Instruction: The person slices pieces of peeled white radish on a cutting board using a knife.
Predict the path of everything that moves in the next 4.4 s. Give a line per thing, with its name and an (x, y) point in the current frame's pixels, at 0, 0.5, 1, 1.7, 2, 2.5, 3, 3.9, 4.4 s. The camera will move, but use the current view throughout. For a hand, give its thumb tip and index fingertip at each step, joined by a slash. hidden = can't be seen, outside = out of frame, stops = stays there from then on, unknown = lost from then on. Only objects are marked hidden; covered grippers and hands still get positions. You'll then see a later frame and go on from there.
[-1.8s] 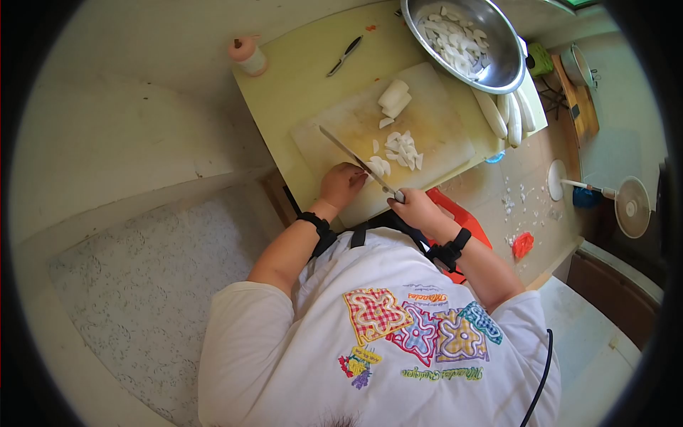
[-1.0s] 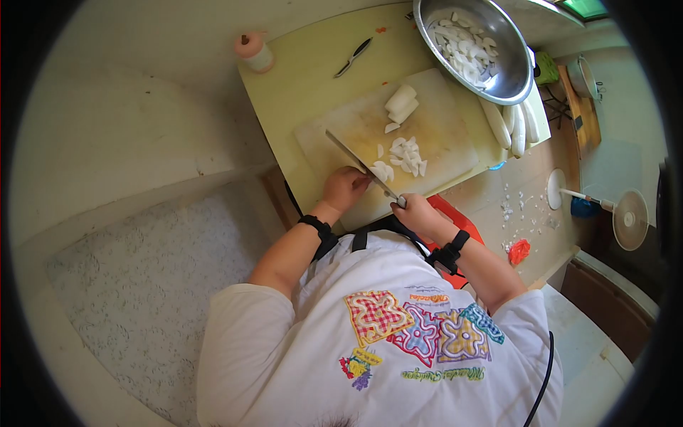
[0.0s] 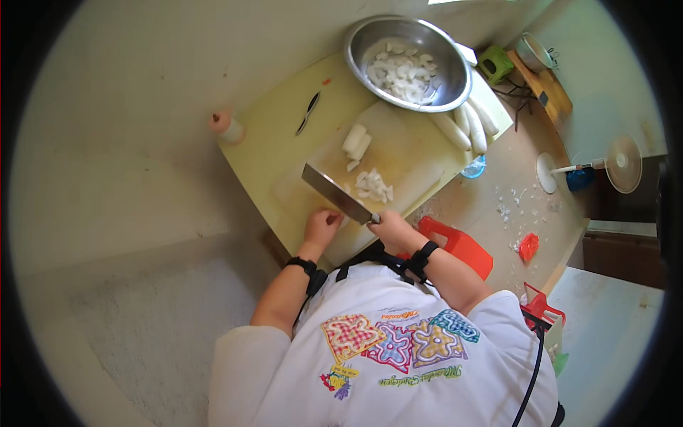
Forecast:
steel cleaver: (337, 195) (351, 189) (358, 193) (375, 162) (371, 154) (372, 181) (390, 217) (376, 217) (383, 205)
left hand: (343, 216)/(336, 215) (343, 215)/(338, 214) (351, 222)/(329, 205) (384, 217)/(384, 187) (375, 211)/(374, 183) (396, 203)/(389, 180) (393, 200)/(384, 184) (367, 194)/(354, 176) (329, 203)/(317, 198)
right hand: (370, 226)/(373, 226) (381, 213)/(385, 213) (392, 219)/(396, 220) (407, 197)/(407, 202) (408, 190)/(410, 193) (415, 199)/(418, 194) (416, 214)/(419, 206) (416, 219)/(418, 210) (429, 215)/(434, 209)

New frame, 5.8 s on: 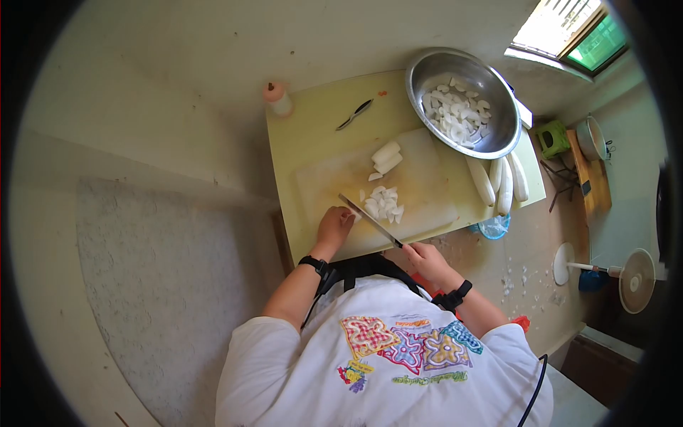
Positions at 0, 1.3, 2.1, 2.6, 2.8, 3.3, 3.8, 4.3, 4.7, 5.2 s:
steel cleaver: (369, 219) (369, 224) (369, 218) (350, 203) (344, 198) (330, 189) (334, 187) (389, 222) (393, 225) (436, 216)
left hand: (352, 217)/(348, 215) (354, 215)/(346, 217) (352, 213)/(350, 213) (351, 214)/(350, 212) (351, 214)/(350, 211) (353, 212)/(350, 212) (287, 200)/(277, 193) (391, 210)/(392, 198) (390, 191)/(389, 190) (379, 202)/(376, 199)
right hand: (405, 247)/(405, 253) (401, 253)/(413, 260) (402, 243)/(410, 255) (380, 227)/(391, 241) (374, 222)/(386, 235) (348, 205)/(362, 218) (384, 213)/(393, 208) (433, 244)/(439, 233) (436, 249)/(443, 240) (462, 260)/(468, 257)

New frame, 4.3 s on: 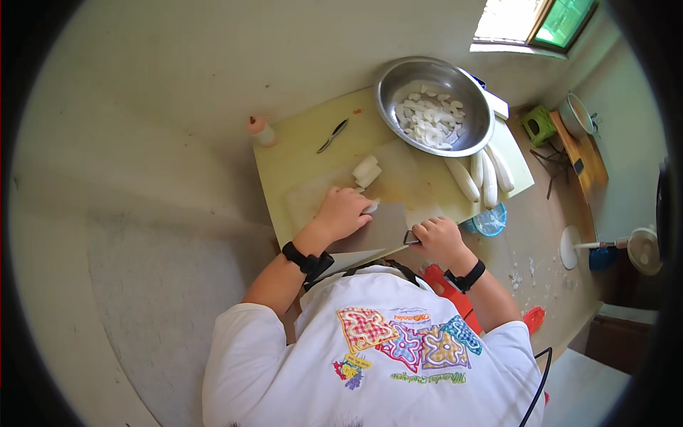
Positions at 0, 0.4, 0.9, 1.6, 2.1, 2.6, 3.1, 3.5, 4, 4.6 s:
steel cleaver: (369, 230) (374, 232) (418, 219) (422, 204) (418, 201) (414, 198) stops
bunch of white radish slices: (369, 207) (372, 205) (372, 216) (370, 215) (370, 215) (374, 219) (379, 221) (371, 223) stops
white radish wedge slice: (358, 191) (358, 191) (358, 191) (359, 191) (399, 115) hidden hidden hidden hidden hidden
left hand: (368, 218)/(368, 207) (366, 201)/(366, 200) (363, 214)/(360, 212) (356, 195)/(353, 191) (390, 104)/(392, 100) (370, 229)/(376, 202) (371, 229)/(380, 220) (371, 215)/(375, 209) (420, 109)/(417, 102) (363, 195)/(361, 182)
right hand: (415, 245)/(419, 234) (420, 250)/(425, 240) (450, 258)/(456, 253) (440, 240)/(446, 245) (434, 235)/(439, 240) (431, 235)/(437, 240) stops

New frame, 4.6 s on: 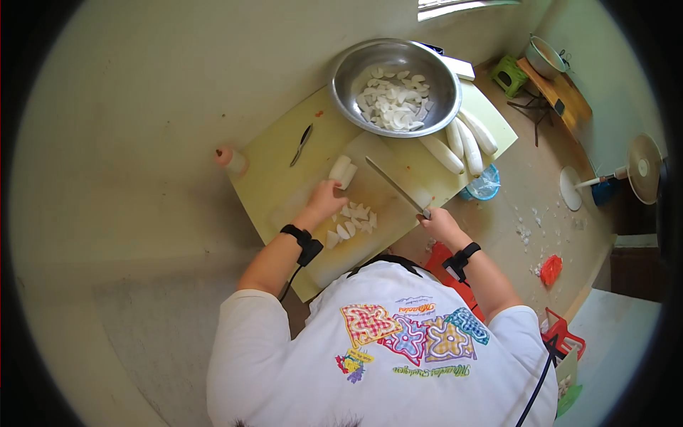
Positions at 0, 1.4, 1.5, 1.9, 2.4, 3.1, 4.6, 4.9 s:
bunch of white radish slices: (355, 220) (367, 226) (358, 227) stops
left hand: (344, 197)/(339, 185) (365, 220)/(366, 217) (363, 214)/(362, 211) (376, 90)/(372, 84) (348, 155)/(346, 151) (315, 324)/(313, 328) (319, 336)/(319, 341) (319, 273)/(318, 276)

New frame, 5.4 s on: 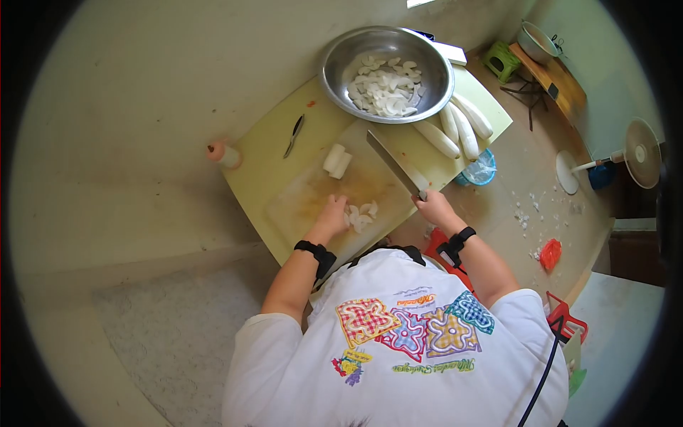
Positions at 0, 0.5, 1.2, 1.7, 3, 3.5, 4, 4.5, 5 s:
left hand: (349, 228)/(348, 203) (348, 222)/(348, 213) (350, 217)/(349, 214) (361, 143)/(358, 137) (348, 234)/(346, 223) (361, 200)/(357, 194) (350, 155)/(344, 146) (360, 231)/(354, 204) (362, 226)/(356, 213)

